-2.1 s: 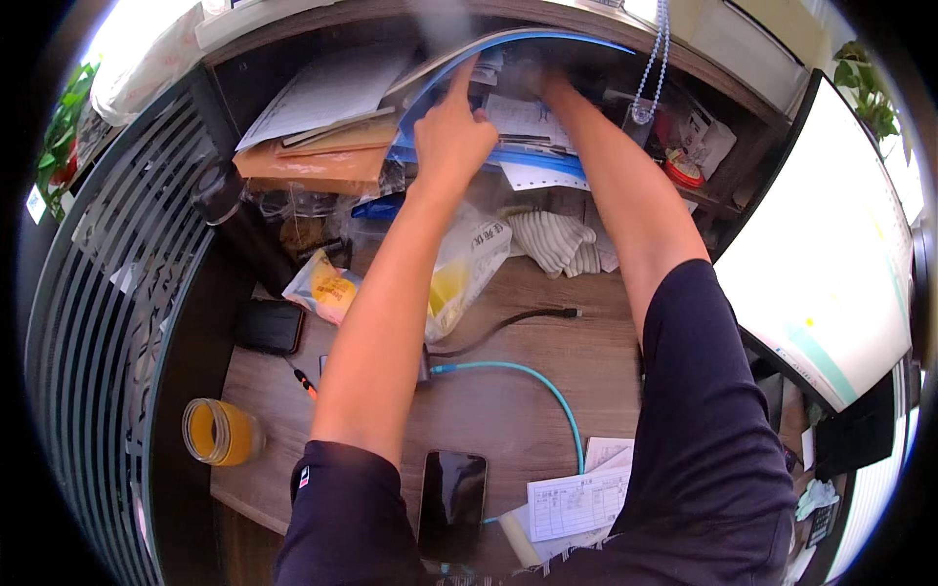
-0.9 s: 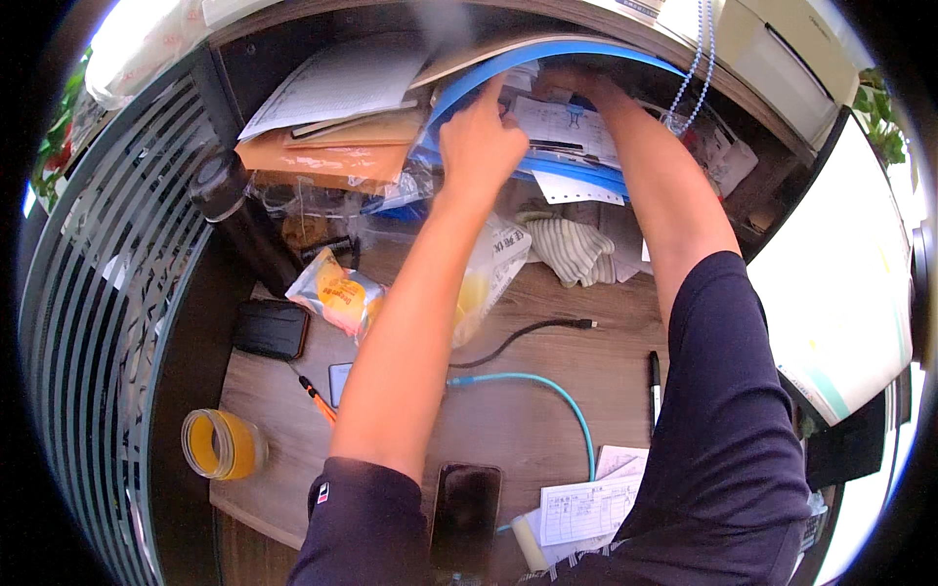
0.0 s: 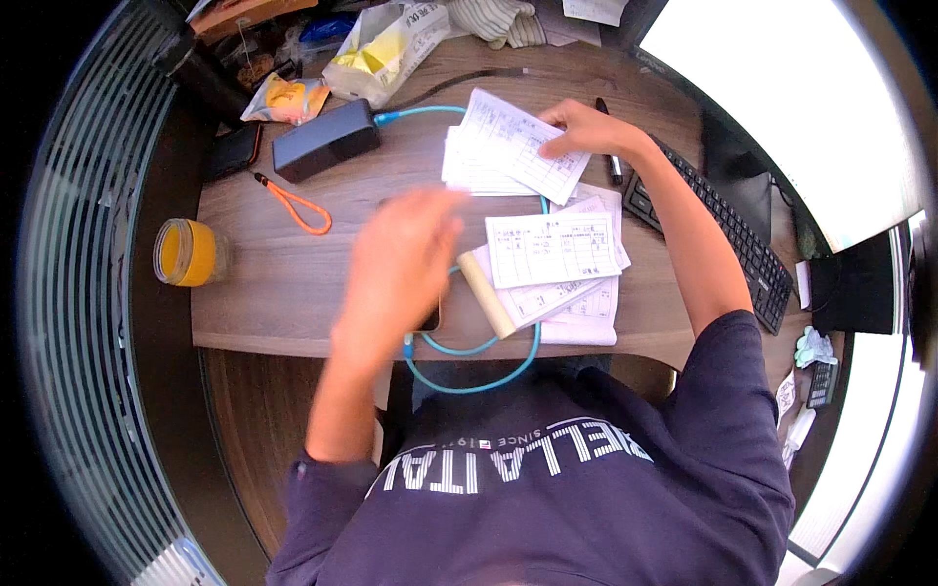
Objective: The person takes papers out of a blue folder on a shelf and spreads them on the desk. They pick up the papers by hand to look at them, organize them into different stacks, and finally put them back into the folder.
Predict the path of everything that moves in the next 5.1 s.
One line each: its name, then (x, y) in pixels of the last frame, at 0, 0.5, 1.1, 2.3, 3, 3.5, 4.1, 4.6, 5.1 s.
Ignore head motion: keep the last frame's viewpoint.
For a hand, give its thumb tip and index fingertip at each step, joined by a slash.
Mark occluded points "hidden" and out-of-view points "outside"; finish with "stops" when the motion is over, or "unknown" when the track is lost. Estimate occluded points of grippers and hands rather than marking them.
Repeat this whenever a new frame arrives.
thin bunch of white form slips: (525, 144) (613, 152) (618, 249) (666, 299) (666, 299) (664, 299) (656, 306) (648, 295) (660, 307)
receipt pad with yellow binding: (539, 267) (537, 263) (527, 257) (548, 256) (540, 249) (569, 267) stops
left hand: (451, 226)/(457, 197) (516, 320)/(525, 276) (465, 291)/(438, 245) (512, 253)/(510, 215) (543, 267)/(527, 201) (557, 281)/(558, 219) outside outside (630, 488)/(614, 473)
right hand: (540, 150)/(534, 134) (645, 166)/(635, 156) (648, 238)/(632, 215) outside/(732, 562) (724, 578)/(727, 565) (630, 336)/(641, 279) (633, 330)/(637, 287) (682, 290)/(679, 277) (624, 328)/(633, 297)

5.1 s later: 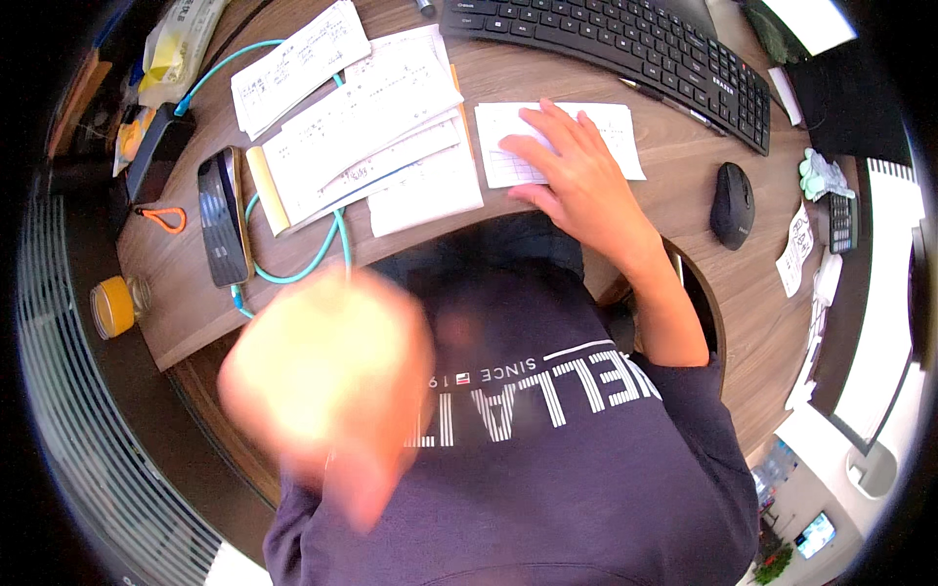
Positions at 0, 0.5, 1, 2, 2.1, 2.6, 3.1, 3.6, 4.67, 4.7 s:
thin bunch of white form slips: (560, 142) (553, 136) (556, 143) (549, 143) (551, 142) (585, 129) (568, 137) (561, 130) (558, 137) (558, 137)
few handwritten white form slips: hidden hidden hidden hidden hidden hidden (569, 129) (364, 91) (256, 152) (265, 161)
receipt pad with yellow binding: (356, 139) (356, 139) (356, 139) (356, 139) (356, 139) (356, 139) (356, 139) (356, 139) (335, 156) (336, 159)
left hand: (410, 492)/(385, 462) (492, 183)/(490, 157) (485, 181)/(491, 171) (485, 185)/(483, 174) (492, 182)/(489, 174) (531, 173)/(520, 175) (510, 149)/(496, 153) (303, 145)/(286, 120) (219, 251)/(214, 244) (222, 256)/(215, 248)
right hand: (520, 186)/(509, 141) (538, 167)/(527, 149) (539, 196)/(530, 167) (576, 137)/(582, 137) (580, 135)/(582, 134) (650, 123)/(650, 114) (705, 142)/(708, 142) (574, 173)/(566, 159) (368, 108)/(364, 98) (366, 101)/(367, 91)

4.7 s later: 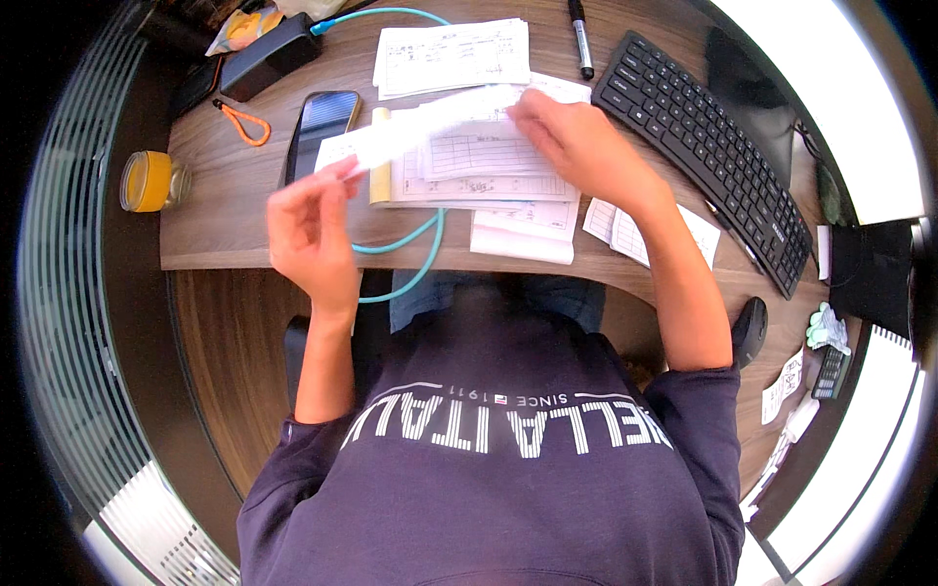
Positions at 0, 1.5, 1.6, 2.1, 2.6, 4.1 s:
thin bunch of white form slips: (652, 234) (653, 227) (651, 226) (642, 217) (647, 209) (669, 212)
few handwritten white form slips: (421, 125) (255, 192) (253, 195) (261, 188) (293, 156) (483, 194)
receipt pad with yellow binding: (472, 158) (459, 128) stops
left hand: (333, 183)/(327, 171) (233, 227)/(209, 208) (237, 227)/(211, 210) (230, 224)/(218, 208) (245, 190)/(239, 174) (398, 195)/(406, 191)
right hand: (520, 125)/(521, 116) (605, 243)/(626, 196) (600, 246)/(624, 198) (595, 245)/(613, 192) (633, 211)/(637, 179) (626, 219)/(558, 182)

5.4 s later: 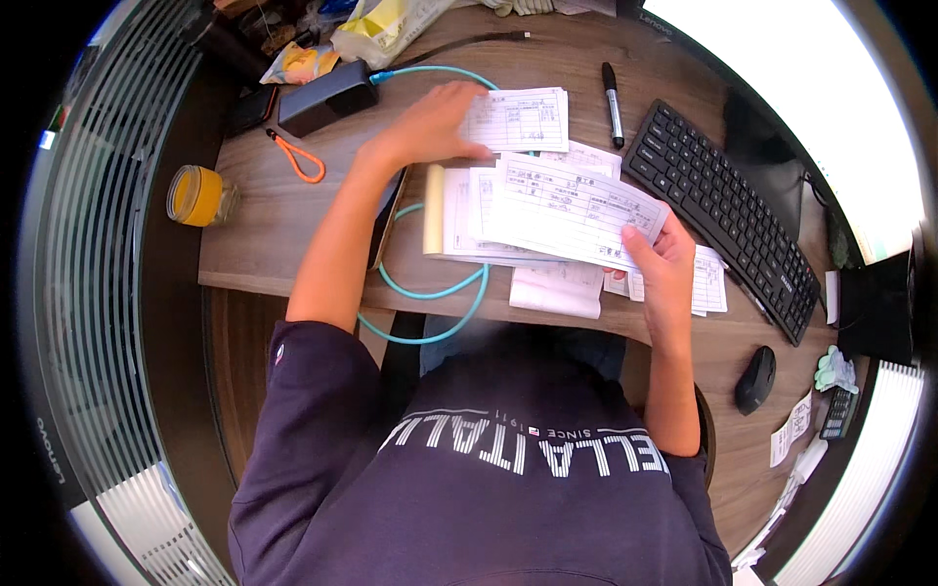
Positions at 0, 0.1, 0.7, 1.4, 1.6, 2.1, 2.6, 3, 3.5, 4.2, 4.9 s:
few handwritten white form slips: (572, 211) (572, 209) (548, 238) (540, 256) (540, 257) (546, 265) (538, 271) stops
left hand: (475, 145)/(483, 88) (478, 145)/(484, 88) (458, 111)/(454, 102) (447, 77)/(437, 76) (459, 100)/(449, 94) (460, 153)/(471, 139) (454, 159)/(466, 146) (451, 135)/(458, 127) (460, 135)/(475, 112) (452, 112)/(444, 111) (426, 94)/(424, 67)
right hand: (624, 224)/(620, 203) (627, 222)/(621, 204) (600, 220)/(589, 212) (592, 235)/(580, 227) (593, 237)/(581, 229) (597, 242)/(585, 238) (584, 255)/(574, 247) stops

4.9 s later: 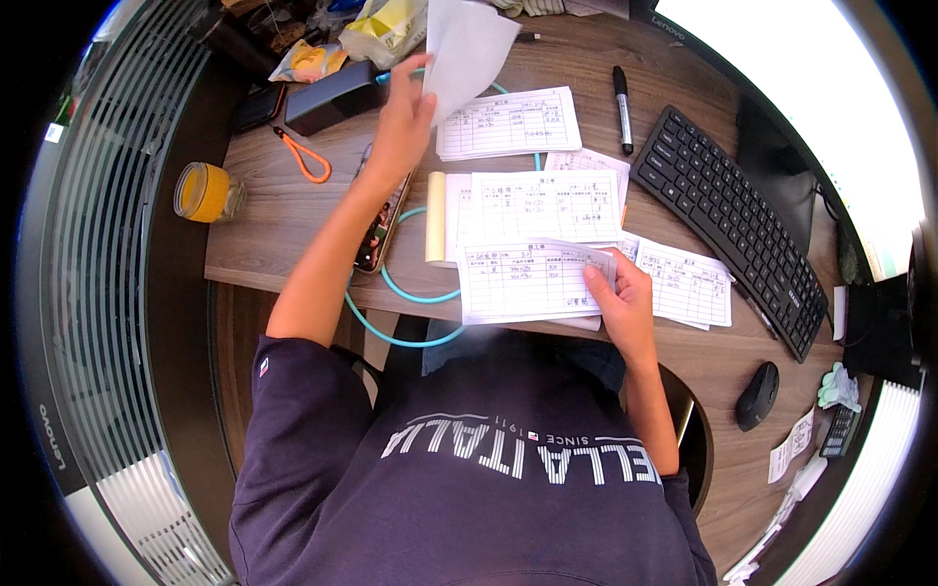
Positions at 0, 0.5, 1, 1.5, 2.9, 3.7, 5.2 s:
few handwritten white form slips: (536, 280) (536, 281) (536, 280) (537, 279) (548, 259) (519, 250) (350, 170)
black smartphone: (381, 220) (381, 220) (381, 220) (381, 220) (381, 220) (381, 193) (288, 221)
turquoise charging cable: (444, 338) (444, 338) (444, 338) (444, 338) (444, 338) (458, 330) (414, 311)
left hand: (432, 97)/(430, 69) (466, 129)/(498, 104) (467, 166)/(499, 149) (463, 150)/(501, 130) (455, 259)/(490, 248) (401, 223)/(359, 175) (284, 209)/(259, 183)
right hand: (586, 269)/(578, 256) (585, 269)/(579, 257) (585, 270)/(577, 257) (589, 263)/(582, 247) (608, 250)/(598, 224) (592, 242)/(586, 216) (430, 135)/(429, 108)

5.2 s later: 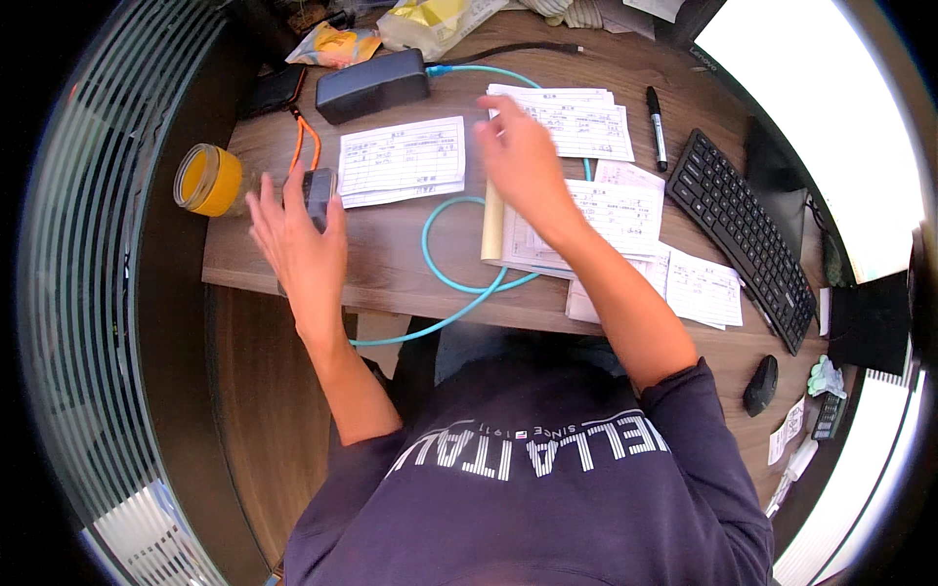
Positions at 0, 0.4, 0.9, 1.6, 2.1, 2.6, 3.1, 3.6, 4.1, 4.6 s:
turquoise charging cable: (454, 315) (473, 305) stops
left hand: (316, 199)/(290, 166) (498, 110)/(510, 82) (510, 116)/(504, 107) (519, 129)/(502, 122) (520, 117)/(513, 113) (505, 130)/(510, 95) (502, 133)/(497, 93) (497, 132)/(500, 93) (521, 132)/(501, 85) (506, 110)/(497, 85)
right hand: (485, 134)/(483, 105) (522, 155)/(544, 95) (530, 148)/(555, 95) (553, 135)/(564, 86) (581, 124)/(578, 67) (547, 154)/(531, 126) (548, 150)/(545, 111) (568, 144)/(557, 100) (559, 136)/(554, 119) (568, 125)/(561, 89)

